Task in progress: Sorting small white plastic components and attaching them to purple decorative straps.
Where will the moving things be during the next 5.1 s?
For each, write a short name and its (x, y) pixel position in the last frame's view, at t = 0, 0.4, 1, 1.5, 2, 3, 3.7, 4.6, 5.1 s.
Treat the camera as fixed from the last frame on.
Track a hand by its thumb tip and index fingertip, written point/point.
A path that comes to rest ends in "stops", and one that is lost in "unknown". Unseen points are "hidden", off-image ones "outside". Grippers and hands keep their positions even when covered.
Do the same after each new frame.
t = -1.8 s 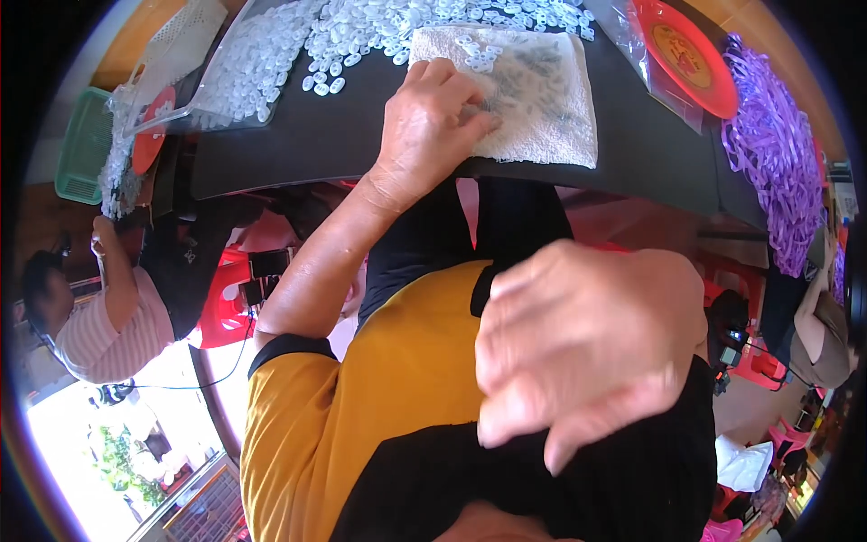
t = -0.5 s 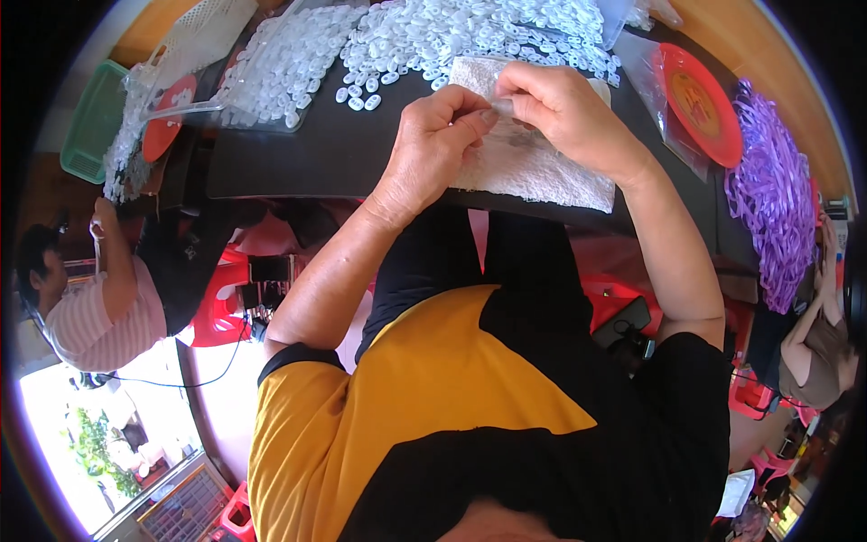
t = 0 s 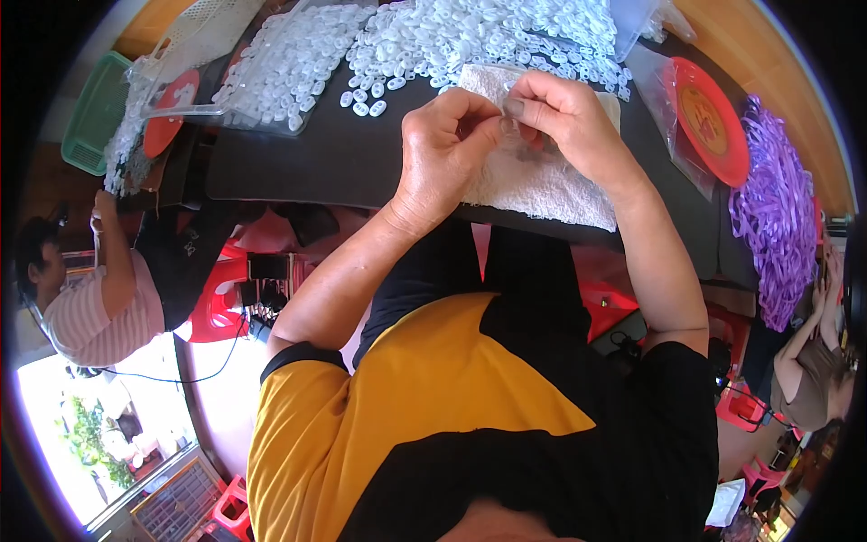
small white plastic insert: hidden hidden hidden hidden hidden (525, 40) (521, 50) (520, 53) (517, 61)
left hand: (503, 127)/(496, 120) (494, 116)/(492, 116) (482, 90)/(486, 100) (530, 68)/(533, 82) (505, 86)/(504, 78) (519, 38)/(522, 51) (509, 43)/(507, 50) (513, 50)/(512, 57) (513, 59)/(510, 61)
right hand: (512, 106)/(513, 114) (519, 106)/(518, 116) (533, 108)/(513, 87) (554, 80)/(547, 71) (554, 75)/(550, 69) (535, 38)/(531, 38) (538, 43)/(535, 44) (532, 55)/(533, 51) (536, 60)/(530, 52)

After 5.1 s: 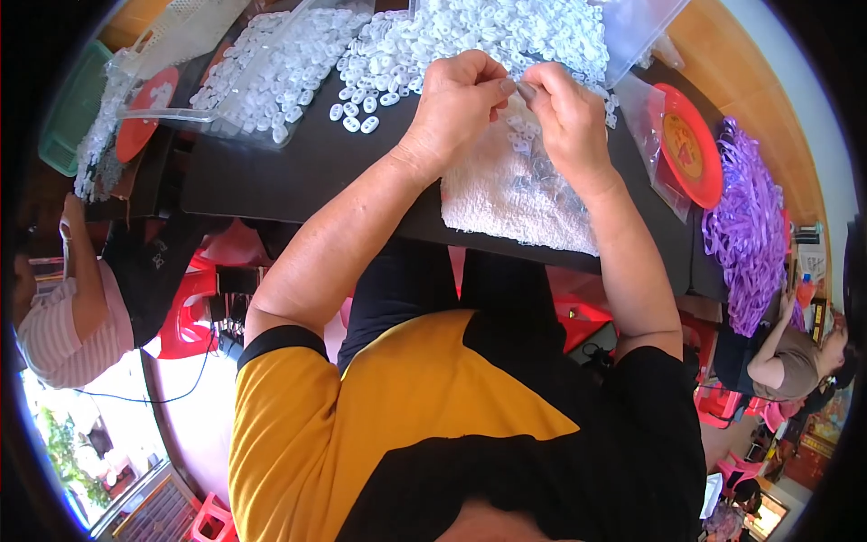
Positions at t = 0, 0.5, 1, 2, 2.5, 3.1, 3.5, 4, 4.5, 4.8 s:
small white plastic insert: (516, 87) (517, 83) (515, 91) hidden hidden hidden (502, 92) (501, 108) (514, 104) (501, 89)
left hand: (512, 84)/(508, 85) (510, 81)/(505, 88) (514, 87)/(511, 92) (511, 100)/(508, 97) (511, 106)/(506, 100) (510, 103)/(506, 103) (497, 98)/(498, 95) (495, 111)/(494, 108) (504, 110)/(504, 106) (501, 98)/(500, 96)
right hand: (536, 87)/(532, 80) (528, 83)/(526, 79) (529, 96)/(522, 88) (485, 41)/(479, 37) (474, 44)/(466, 43) (478, 49)/(476, 45) (569, 64)/(569, 61) (510, 75)/(498, 64) (511, 73)/(503, 64) (516, 69)/(511, 63)

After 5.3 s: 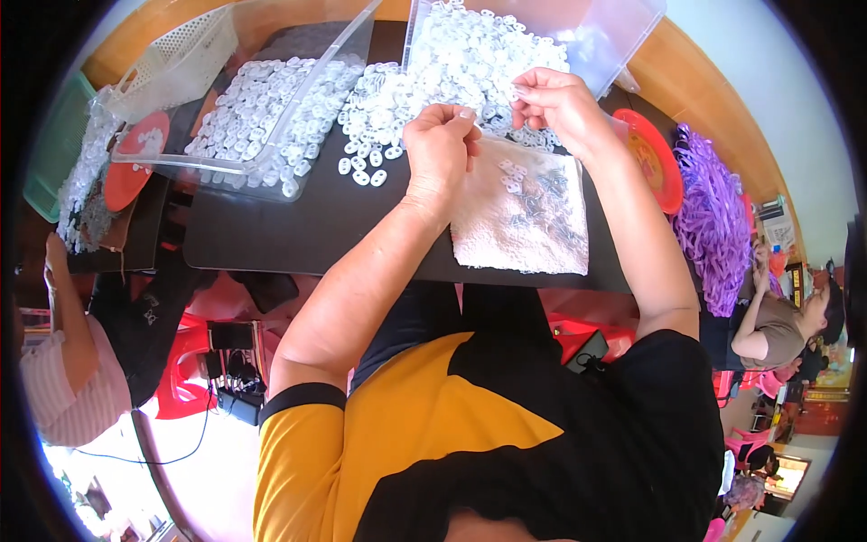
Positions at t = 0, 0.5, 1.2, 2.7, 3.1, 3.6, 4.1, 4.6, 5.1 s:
small white plastic insert: (469, 114) (456, 95) (498, 99) (518, 114) (515, 117) (511, 120) (512, 114) hidden hidden
white oval plastic shell: (518, 91) (467, 133) (553, 90) (527, 110) (523, 114) (518, 119) (518, 113) (526, 124) (536, 136)
left hand: (472, 114)/(474, 119) (456, 96)/(461, 99) (498, 97)/(499, 102) (519, 114)/(515, 118) (516, 117)/(512, 123) (512, 118)/(509, 127) (511, 114)/(509, 120) (527, 125)/(525, 126) (532, 136)/(531, 137)
right hand: (521, 90)/(513, 90) (479, 140)/(475, 139) (557, 90)/(548, 90) (539, 108)/(529, 108) (533, 111)/(526, 115) (525, 114)/(520, 123) (528, 109)/(521, 117) (588, 173)/(591, 174) (594, 208)/(601, 206)

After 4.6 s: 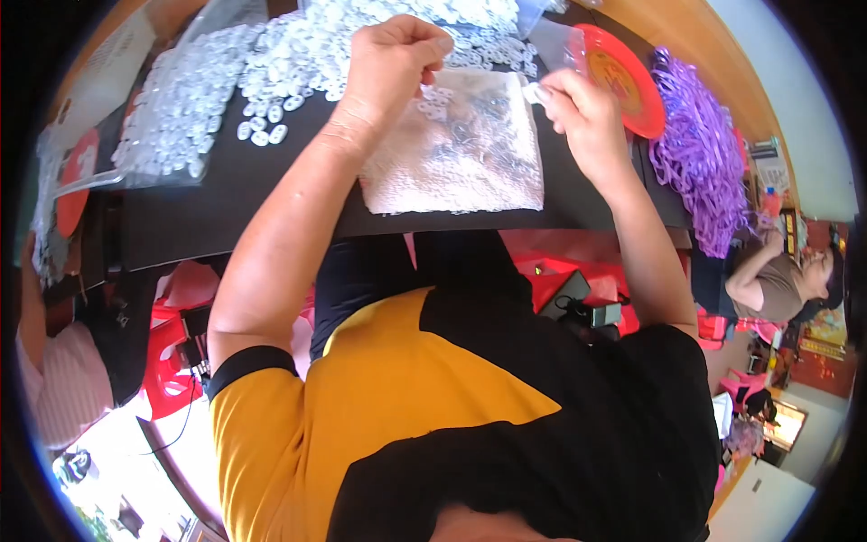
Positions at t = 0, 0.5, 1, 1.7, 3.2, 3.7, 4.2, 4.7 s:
white oval plastic shell: (448, 43) (461, 54) hidden hidden (425, 10) hidden hidden hidden
left hand: (448, 44)/(448, 46) (454, 55)/(457, 57) (461, 57)/(465, 65) (463, 66)/(466, 62) (435, 23)/(416, 12) (269, 56)/(257, 46) (415, 88)/(416, 78) (428, 66)/(427, 58)
right hand: (536, 92)/(543, 94) (555, 135)/(564, 133) (558, 139)/(563, 134) (552, 127)/(561, 130) (485, 33)/(474, 45) (495, 26)/(489, 37) (480, 32)/(479, 41) (467, 44)/(461, 57)

